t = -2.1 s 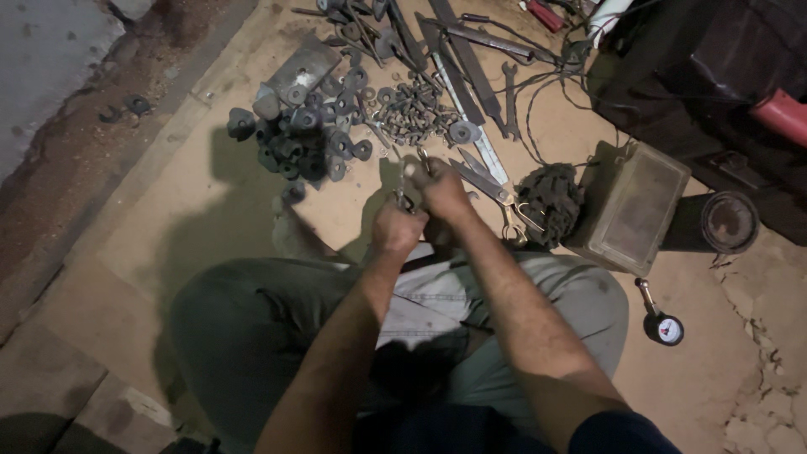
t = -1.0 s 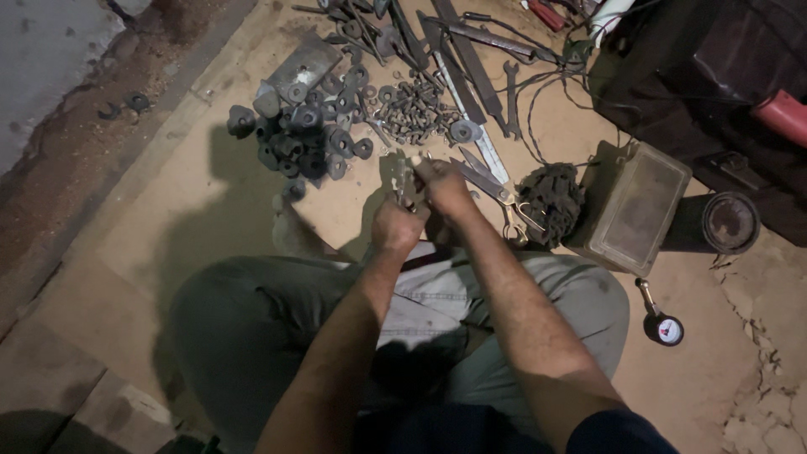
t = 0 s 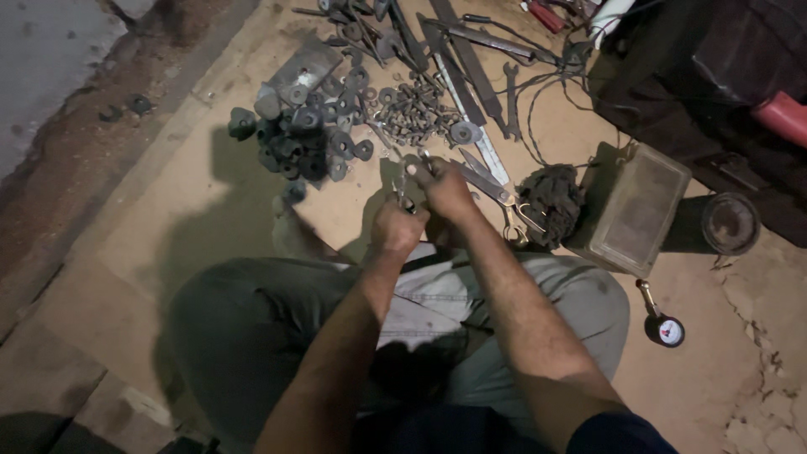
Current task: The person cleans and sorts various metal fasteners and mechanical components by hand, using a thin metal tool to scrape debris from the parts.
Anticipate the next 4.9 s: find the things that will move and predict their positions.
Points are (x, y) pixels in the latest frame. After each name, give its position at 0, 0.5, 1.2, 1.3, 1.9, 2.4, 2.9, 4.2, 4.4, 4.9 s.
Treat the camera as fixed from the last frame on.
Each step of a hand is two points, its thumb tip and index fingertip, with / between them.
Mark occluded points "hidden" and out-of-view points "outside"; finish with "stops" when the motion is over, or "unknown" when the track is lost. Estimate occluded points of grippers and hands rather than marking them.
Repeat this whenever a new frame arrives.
silver open-ended wrench: (427, 163) (427, 162) (428, 162) (426, 163) (426, 166) (424, 163) (426, 163) (424, 162) (424, 165) (465, 138)
right hand: (411, 169)/(415, 171) (412, 163)/(413, 176) (410, 172)/(416, 172) (413, 176)/(421, 170) (409, 174)/(422, 172) (410, 168)/(415, 176) (412, 161)/(414, 179) (411, 167)/(413, 178) (408, 172)/(420, 175) (459, 128)/(453, 134)

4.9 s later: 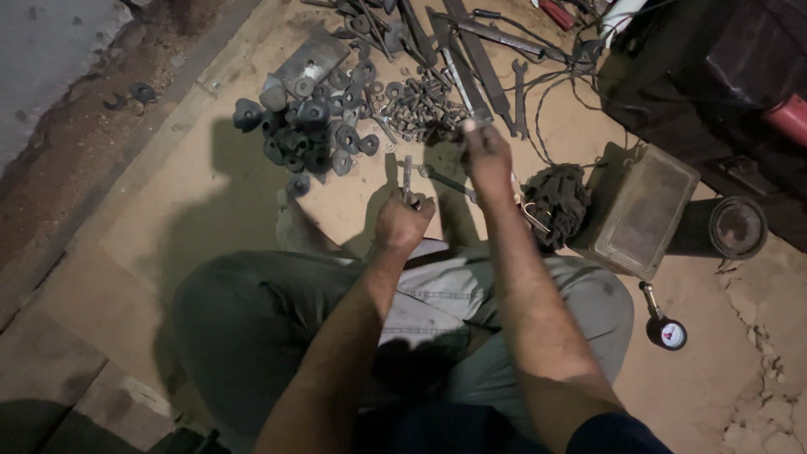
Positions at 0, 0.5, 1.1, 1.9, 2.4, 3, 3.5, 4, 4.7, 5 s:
silver open-ended wrench: (472, 136) (453, 151) (444, 159) (466, 142) (445, 156) (417, 160) (446, 155) (441, 158) (435, 154) (396, 190)
right hand: (466, 125)/(459, 132) (464, 130)/(455, 137) (451, 139)/(442, 147) (480, 118)/(461, 127) (462, 135)/(448, 144) (408, 154)/(407, 159) (462, 129)/(449, 140) (451, 135)/(441, 146) (434, 130)/(435, 133) (399, 196)/(400, 186)

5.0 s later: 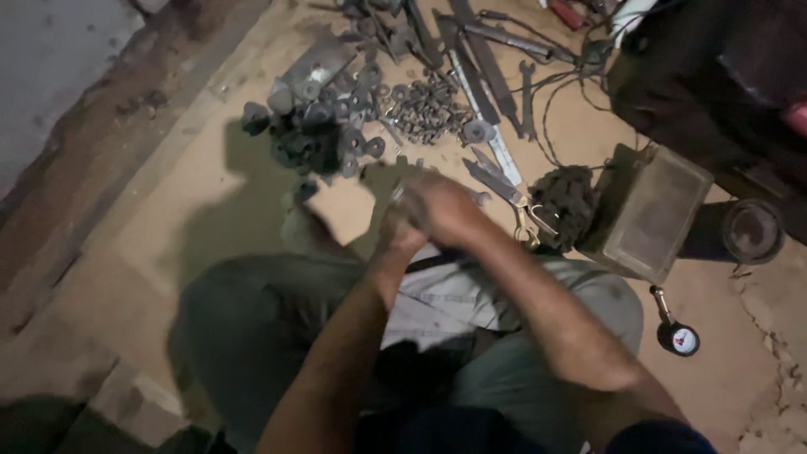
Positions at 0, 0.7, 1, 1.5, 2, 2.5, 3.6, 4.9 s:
silver open-ended wrench: (403, 193) (457, 156) (456, 156) (448, 154) (457, 154) (447, 155) (459, 150) (461, 151)
right hand: (406, 199)/(407, 189) (472, 124)/(456, 141) (467, 128)/(454, 143) (460, 129)/(449, 141) (465, 129)/(455, 144) (450, 128)/(443, 144) (469, 125)/(460, 138) (472, 126)/(461, 139)

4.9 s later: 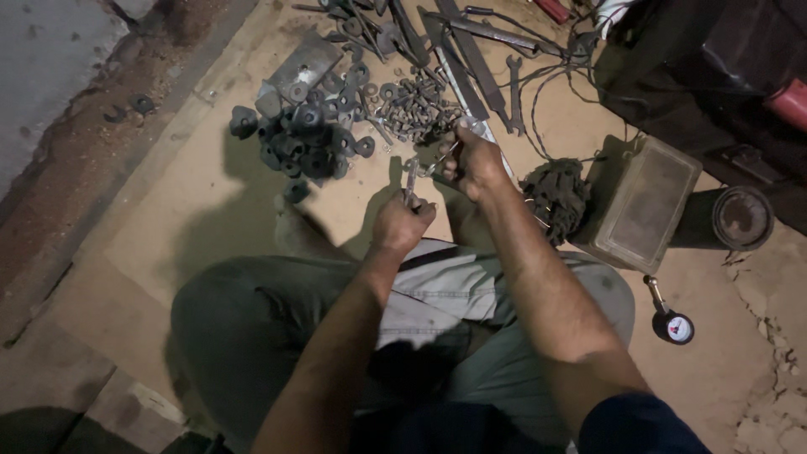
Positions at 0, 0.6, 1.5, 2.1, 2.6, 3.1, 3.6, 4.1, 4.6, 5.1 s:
silver open-ended wrench: (451, 149) (444, 149) (456, 144) (446, 156) (393, 200) (443, 160) (435, 155) (439, 156) stops
left hand: (432, 206)/(414, 208) (431, 207)/(414, 206) (433, 204)/(414, 203) (435, 207)/(413, 206) (429, 204)/(403, 184) (431, 199)/(416, 203) (436, 196)/(418, 194) stops
right hand: (462, 123)/(451, 136) (451, 119)/(442, 133) (464, 118)/(454, 133) (451, 129)/(442, 141) (399, 204)/(390, 187) (440, 169)/(439, 166) (419, 160)/(426, 164) (421, 163)/(429, 160) (428, 170)/(435, 158) (427, 164)/(435, 164)

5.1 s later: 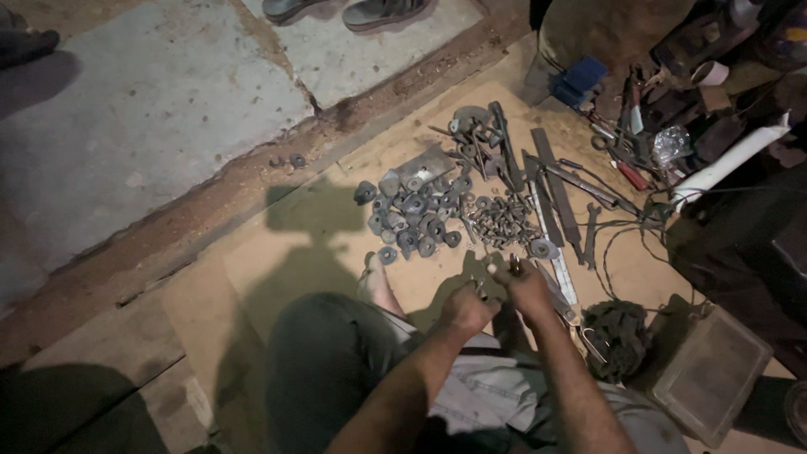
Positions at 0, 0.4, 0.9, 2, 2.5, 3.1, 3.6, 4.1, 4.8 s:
metal pliers: (479, 291) (480, 292) (478, 289) (469, 305) stops
silver open-ended wrench: (514, 266) (524, 263) (515, 269) (519, 267) (519, 270) (502, 284) (528, 301) stops
left hand: (498, 302)/(480, 294) (495, 299)/(480, 293) (496, 305)/(479, 296) (488, 267)/(486, 271) (489, 272)/(492, 278) (443, 212)/(442, 211) (454, 231)/(453, 227) (473, 277)/(472, 261) (484, 279)/(479, 263)
right hand: (497, 268)/(502, 271) (501, 268)/(508, 263) (493, 268)/(493, 273) (492, 276)/(492, 268) (496, 282)/(498, 276) (498, 296)/(497, 287) (542, 264)/(544, 253) (580, 291)/(582, 281) (660, 230)/(669, 226)

